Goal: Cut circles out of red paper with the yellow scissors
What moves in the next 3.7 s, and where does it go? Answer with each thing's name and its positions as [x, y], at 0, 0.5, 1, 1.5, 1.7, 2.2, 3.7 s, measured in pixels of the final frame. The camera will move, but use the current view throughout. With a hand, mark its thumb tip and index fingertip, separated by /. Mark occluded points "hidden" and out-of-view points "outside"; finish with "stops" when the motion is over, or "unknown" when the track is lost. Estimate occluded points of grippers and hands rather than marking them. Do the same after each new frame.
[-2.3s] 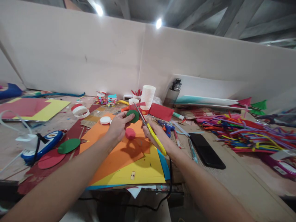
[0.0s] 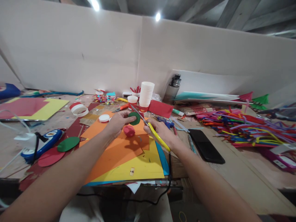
yellow-handled scissors: [150, 125] [150, 126] [149, 127] [149, 130] [152, 125] [149, 130] [151, 139]
small green paper circle: [134, 118] [133, 118] [132, 121] [131, 123] [129, 121] [126, 116] [136, 123]
left hand: [138, 117]/[136, 117] [136, 119]/[134, 118] [136, 122]/[134, 121] [134, 124]/[134, 122] [131, 123]/[131, 122] [130, 116]/[128, 116] [140, 125]/[138, 124]
right hand: [143, 128]/[148, 131] [142, 129]/[148, 132] [141, 131]/[148, 133] [141, 131]/[147, 134] [144, 126]/[147, 128] [151, 131]/[151, 124] [140, 124]/[140, 123]

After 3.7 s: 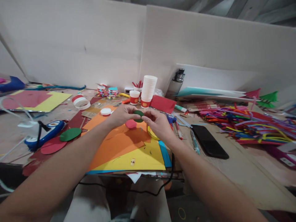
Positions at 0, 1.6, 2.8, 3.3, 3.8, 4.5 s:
small green paper circle: [138, 115] [139, 115] [131, 107] [130, 106] [130, 104] [128, 103]
small red paper circle: hidden [141, 119] [138, 118] [131, 124] [130, 122] [130, 121]
left hand: [142, 117]/[140, 116] [141, 113]/[139, 114] [130, 105]/[130, 107] [130, 104]/[129, 106] [129, 102]/[127, 105] [128, 102]/[126, 103]

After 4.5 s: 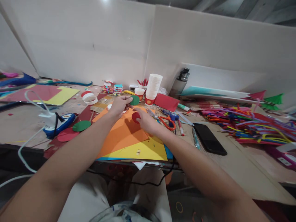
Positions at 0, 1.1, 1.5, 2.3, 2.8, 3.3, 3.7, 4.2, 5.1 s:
small green paper circle: [134, 100] [138, 104] [138, 104] [139, 105] [141, 103] [144, 104] [145, 106] [147, 107] [138, 103]
small red paper circle: [136, 117] [151, 134] [150, 138] stops
stack of small red paper circles: [136, 117] [151, 135] [150, 139] stops
red paper rectangle: [166, 102] [166, 102] [166, 102] [166, 101] [187, 87] [152, 92] [152, 95] [152, 96] [139, 93]
left hand: [134, 98]/[133, 100] [138, 102]/[136, 105] [138, 102]/[137, 105] [140, 103]/[137, 105] [142, 102]/[139, 104] [144, 102]/[139, 104] [146, 105]/[141, 105] [146, 103]/[143, 107] [142, 101]/[141, 99]
right hand: [138, 120]/[133, 112] [151, 134]/[143, 132] [149, 138]/[144, 137] [174, 105]/[176, 99] [189, 95]/[190, 92] [149, 105]/[151, 101] [147, 106]/[148, 102] [147, 108]/[148, 103] [154, 108]/[157, 110]

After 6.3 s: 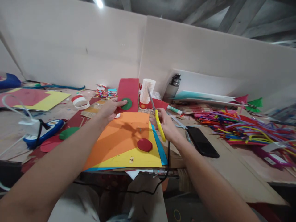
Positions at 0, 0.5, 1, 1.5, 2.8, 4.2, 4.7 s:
yellow-handled scissors: [157, 115] [143, 120] [138, 118] [137, 119] hidden hidden [144, 119]
red paper rectangle: [128, 94] [119, 91] [120, 92] [120, 93] [127, 96] stops
left hand: [128, 100]/[127, 98] [123, 96]/[121, 99] [124, 96]/[123, 99] [124, 97]/[123, 100] [131, 101]/[128, 102] stops
right hand: [150, 121]/[152, 113] [136, 120]/[138, 116] [132, 118]/[138, 121] [133, 119]/[138, 122] unknown

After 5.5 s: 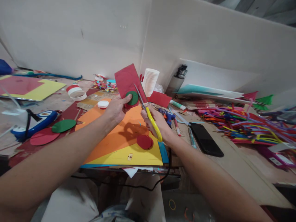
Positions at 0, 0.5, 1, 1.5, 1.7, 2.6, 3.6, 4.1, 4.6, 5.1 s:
small green paper circle: [132, 98] [132, 98] [132, 98] [131, 99] [134, 101] [135, 102] [134, 103] [134, 104] [134, 106] [133, 106]
red paper rectangle: [130, 85] [131, 85] [131, 85] [132, 85] [136, 87] [136, 87] [136, 89] [138, 90] [140, 91] [140, 91]
left hand: [134, 94]/[131, 92] [133, 95]/[132, 92] [133, 95]/[132, 92] [135, 97]/[133, 94] [139, 98]/[136, 96] [138, 98]/[137, 95] [138, 100]/[136, 99] [140, 101]/[138, 99] [139, 103]/[137, 102] [137, 104]/[136, 102]
right hand: [140, 112]/[143, 116] [140, 113]/[146, 118] [140, 115]/[146, 119] [140, 115]/[147, 120] [141, 114]/[147, 119] [142, 113]/[147, 117] [142, 115]/[148, 119] [142, 115]/[149, 119] [141, 116]/[148, 119] [141, 117]/[150, 121]

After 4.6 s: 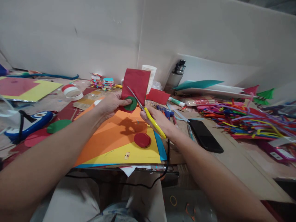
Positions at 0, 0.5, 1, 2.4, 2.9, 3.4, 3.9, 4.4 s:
yellow-handled scissors: [147, 112] [147, 113] [149, 111] [168, 103] [150, 113] [151, 111] [151, 108] [151, 109]
small green paper circle: [130, 104] [129, 104] [119, 92] [131, 97] [122, 92] [127, 93] [133, 98] [133, 99]
red paper rectangle: [136, 88] [136, 88] [119, 79] [140, 87] [129, 79] [136, 79] [146, 83] [147, 83]
left hand: [135, 101]/[133, 99] [133, 101]/[133, 100] [122, 90]/[120, 88] [136, 97]/[132, 95] [127, 91]/[121, 91] [132, 94]/[127, 92] [137, 99]/[134, 97] [137, 99]/[134, 96]
right hand: [138, 114]/[145, 117] [137, 114]/[147, 119] [140, 114]/[144, 113] [158, 94]/[158, 96] [141, 114]/[148, 119] [141, 111]/[147, 117] [143, 107]/[146, 114] [142, 109]/[149, 115]

